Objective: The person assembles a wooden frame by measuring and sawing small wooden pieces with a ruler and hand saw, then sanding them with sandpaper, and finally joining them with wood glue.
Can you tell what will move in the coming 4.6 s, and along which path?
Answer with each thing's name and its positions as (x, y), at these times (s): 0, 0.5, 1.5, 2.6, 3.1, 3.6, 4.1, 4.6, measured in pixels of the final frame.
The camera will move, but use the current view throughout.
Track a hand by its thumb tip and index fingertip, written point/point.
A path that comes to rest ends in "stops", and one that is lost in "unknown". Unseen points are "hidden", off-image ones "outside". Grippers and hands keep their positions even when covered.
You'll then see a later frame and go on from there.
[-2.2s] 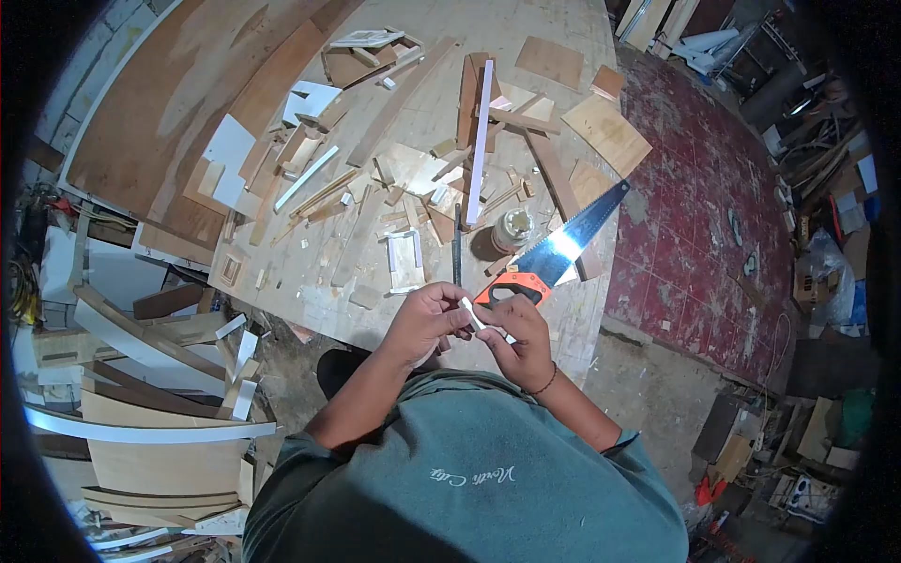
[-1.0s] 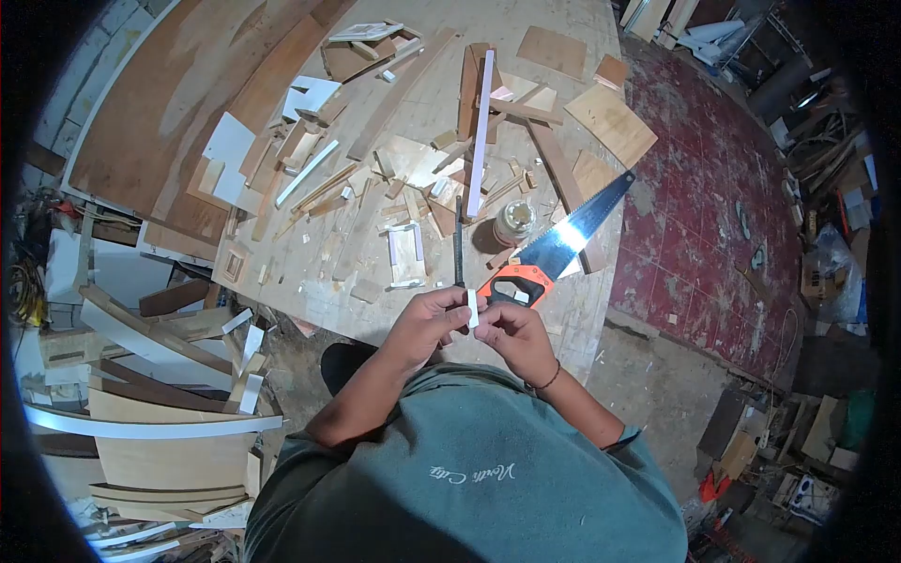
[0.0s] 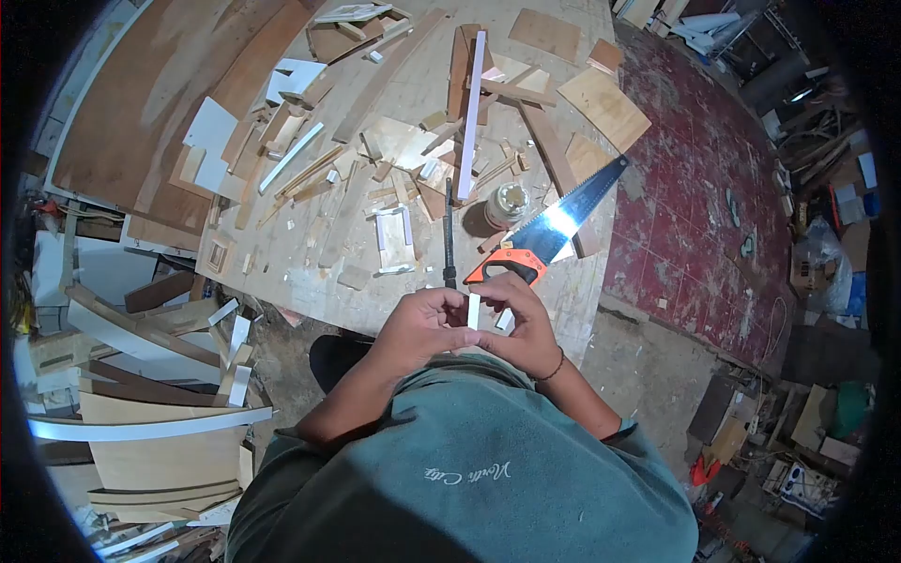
small white wooden piece: (473, 311) (474, 313) (474, 328) (464, 335) (459, 334) (459, 331) (469, 332) (462, 326)
left hand: (473, 339)/(475, 313) (465, 324)/(476, 310) (472, 327)/(485, 314) (458, 336)/(474, 316) (458, 321)/(463, 318) (459, 311)/(455, 321) (473, 341)/(467, 331) (462, 340)/(469, 305)
right hand: (472, 337)/(472, 288) (475, 337)/(476, 287) (470, 357)/(476, 302) (465, 362)/(464, 310) (461, 362)/(460, 309) (463, 355)/(462, 307) (473, 326)/(475, 313) (519, 274)/(510, 292)

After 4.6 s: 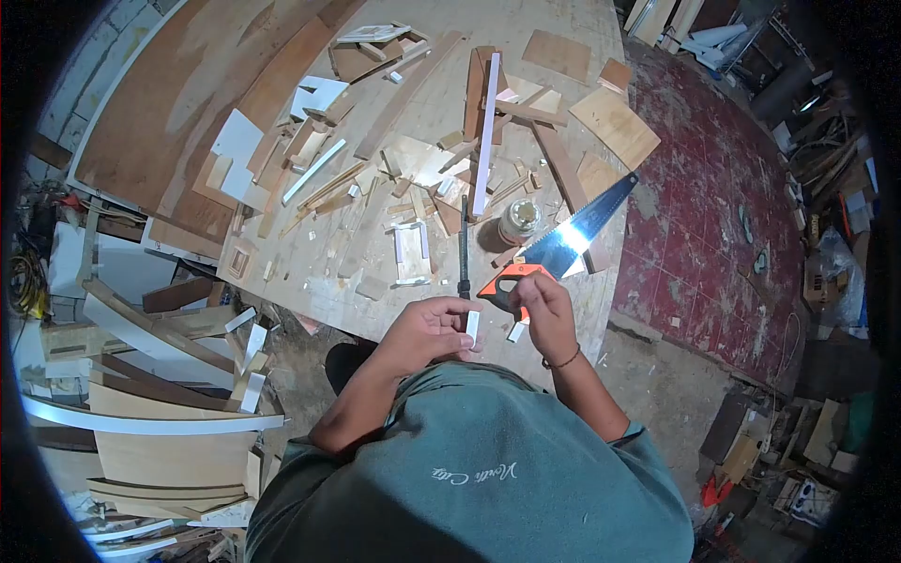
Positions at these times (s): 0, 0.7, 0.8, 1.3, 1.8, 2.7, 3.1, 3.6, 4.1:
small white wooden piece: (472, 328) (466, 341) (454, 328) (377, 316) (400, 302) (431, 311) (428, 320) (427, 310) (425, 306)
glue-coated applicator stick: hidden hidden (521, 214) (529, 215) (558, 203) (531, 280) (525, 285) (528, 285) (524, 297)
left hand: (471, 341)/(478, 309) (463, 343)/(479, 325) (452, 330)/(465, 311) (376, 319)/(380, 303) (398, 302)/(401, 289) (428, 321)/(425, 280) (424, 333)/(423, 291) (424, 322)/(425, 284) (419, 319)/(417, 281)
right hand: (526, 281)/(517, 298) (488, 306)/(478, 303) (509, 275)/(503, 264) (533, 229)/(536, 213) (590, 202)/(591, 202) (611, 259)/(601, 260) (605, 268)/(595, 269) (611, 274)/(599, 273) (607, 287)/(601, 283)

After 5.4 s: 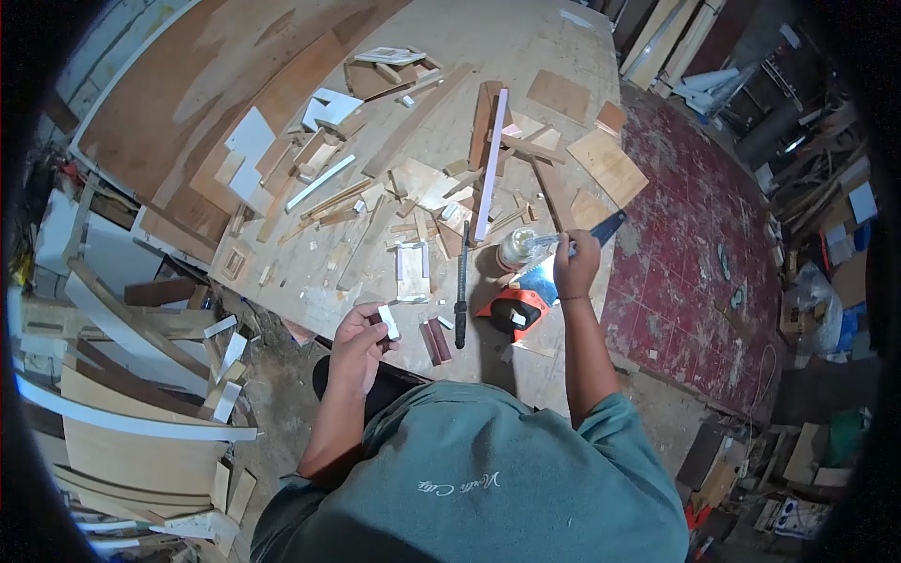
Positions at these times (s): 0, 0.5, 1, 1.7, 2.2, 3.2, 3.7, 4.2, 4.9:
small white wooden piece: (389, 322) (369, 319) (350, 354) (402, 286) (420, 292) (429, 299) (431, 299) (433, 301) (441, 306)
small rectangular wooden frame: (411, 272) (411, 272) (401, 270) (442, 258) (455, 265) (459, 284) (461, 285) (466, 288) (479, 297)
left hand: (383, 325)/(384, 306) (363, 324)/(367, 315) (345, 356)/(349, 350) (399, 301)/(397, 280) (418, 308)/(416, 290) (430, 313)/(425, 300) (431, 312)/(425, 300) (431, 315)/(427, 304) (441, 316)/(443, 313)
right hand: (563, 236)/(567, 236) (436, 287)/(440, 281) (414, 268)/(423, 267) (483, 282)/(490, 265) (481, 291)/(498, 276) (481, 302)/(499, 288) (482, 302)/(503, 288) (483, 305)/(501, 291) (494, 307)/(511, 297)

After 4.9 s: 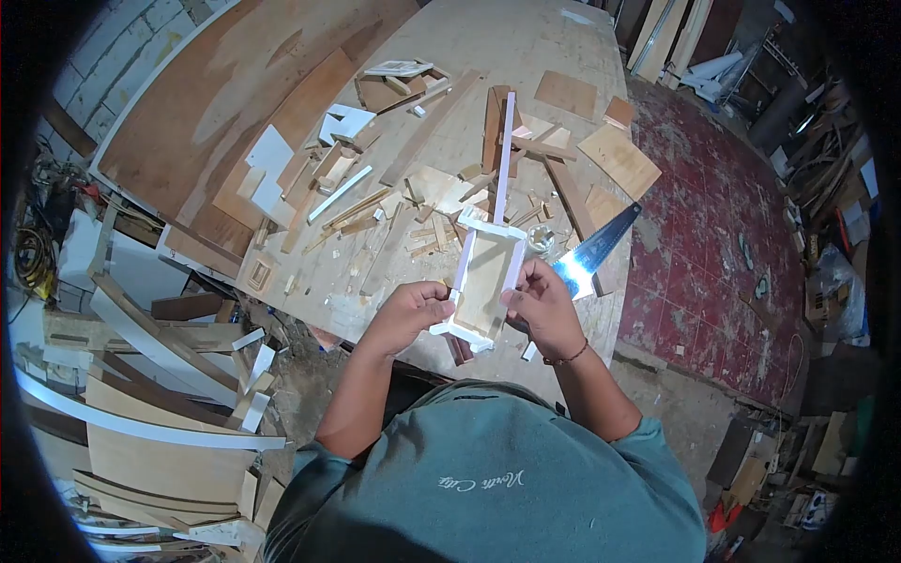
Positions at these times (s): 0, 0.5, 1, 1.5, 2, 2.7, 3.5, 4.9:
small white wooden piece: hidden hidden hidden hidden hidden (471, 319) (468, 310) (484, 300)
small rectangular wooden frame: (483, 281) (491, 280) (505, 274) (494, 279) (480, 283) (438, 268) (373, 290) (430, 278)
left hand: (454, 307)/(457, 306) (464, 312)/(460, 308) (463, 307)/(473, 306) (471, 301)/(474, 293) (458, 311)/(462, 302) (426, 301)/(429, 290) (382, 322)/(367, 289) (468, 312)/(480, 289)
right hand: (503, 295)/(519, 284) (512, 282)/(499, 265) (525, 280)/(510, 259) (511, 290)/(507, 274) (498, 305)/(489, 282) (512, 289)/(499, 271) (482, 317)/(482, 310) (494, 315)/(498, 301)

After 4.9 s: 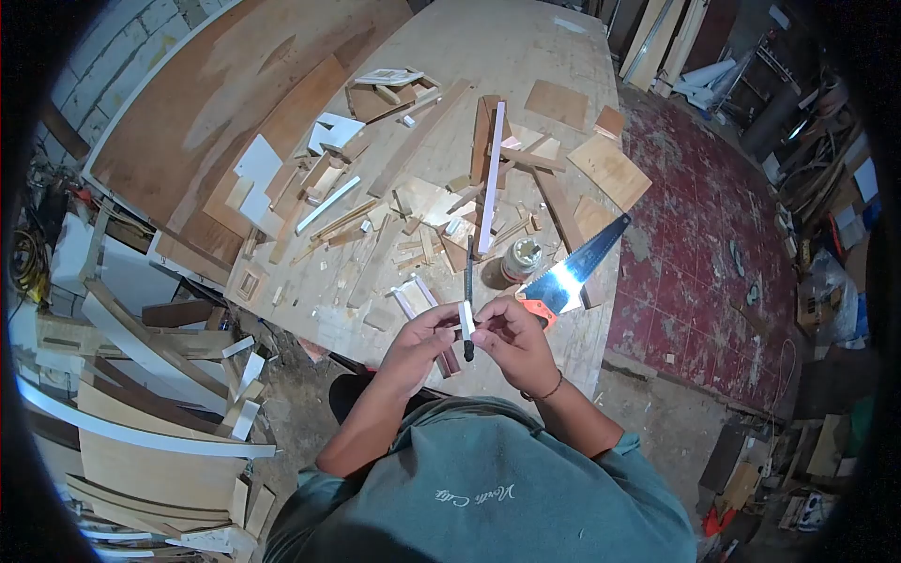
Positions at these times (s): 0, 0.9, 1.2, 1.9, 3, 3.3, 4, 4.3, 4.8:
small white wooden piece: (466, 320) (452, 315) (444, 313) (402, 329) (474, 334) (475, 350) (467, 350) (465, 338) (463, 324)
glue-coated applicator stick: (529, 252) (529, 252) (529, 252) (529, 246) (572, 326) (558, 330) (548, 325) (548, 328) (564, 334)
left hand: (450, 332)/(463, 308) (447, 315)/(457, 310) (437, 314)/(452, 303) (400, 332)/(402, 310) (472, 352)/(474, 302) (469, 366)/(472, 319) (461, 367)/(467, 318) (461, 355)/(463, 306) (461, 342)/(465, 295)
right hand: (476, 336)/(480, 321) (494, 332)/(494, 321) (535, 278)/(544, 255) (537, 248)/(537, 244) (646, 331)/(641, 329) (635, 332)/(629, 328) (626, 325)/(621, 322) (630, 331)/(626, 328) (644, 342)/(640, 335)

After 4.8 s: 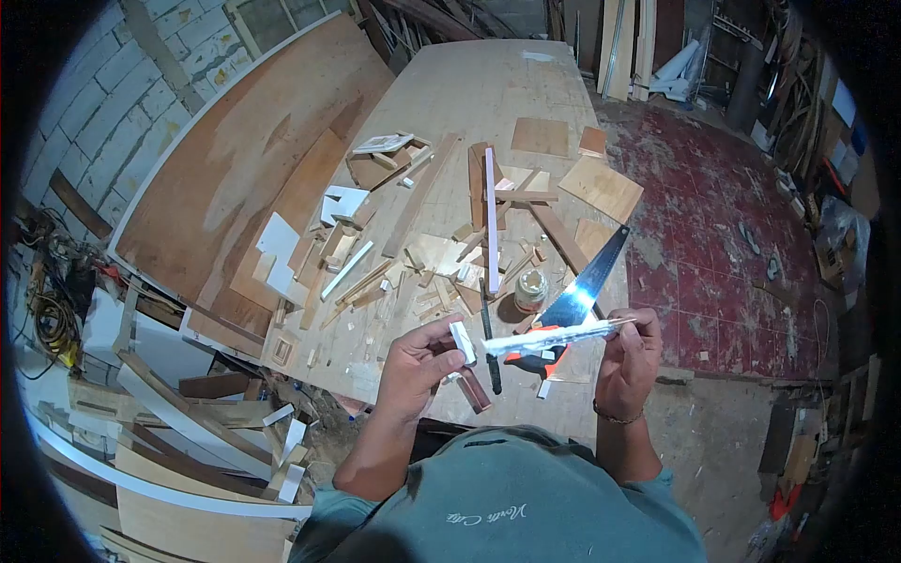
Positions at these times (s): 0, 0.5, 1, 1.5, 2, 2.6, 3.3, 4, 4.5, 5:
small white wooden piece: (463, 342) (469, 347) (460, 339) (470, 352) (455, 337) (453, 350) (452, 374) (443, 361) (459, 379) (459, 378)
glue-coated applicator stick: (553, 336) (547, 335) (544, 344) (543, 335) (544, 358) (533, 355) (528, 374) (514, 368) (533, 342) (524, 377)
left hand: (462, 356)/(462, 319) (468, 360)/(465, 325) (459, 350)/(457, 317) (462, 360)/(470, 327) (449, 349)/(456, 316) (448, 359)/(451, 327) (446, 387)/(448, 351) (436, 368)/(444, 340) (446, 385)/(468, 360) (448, 382)/(466, 360)
right hand: (628, 327)/(624, 322) (621, 326)/(619, 319) (616, 332)/(612, 328) (621, 332)/(621, 331) (616, 346)/(615, 338) (610, 348)/(611, 341) (607, 345)/(603, 345) (597, 343)/(594, 339) (611, 339)/(610, 335) (601, 359)/(600, 354)

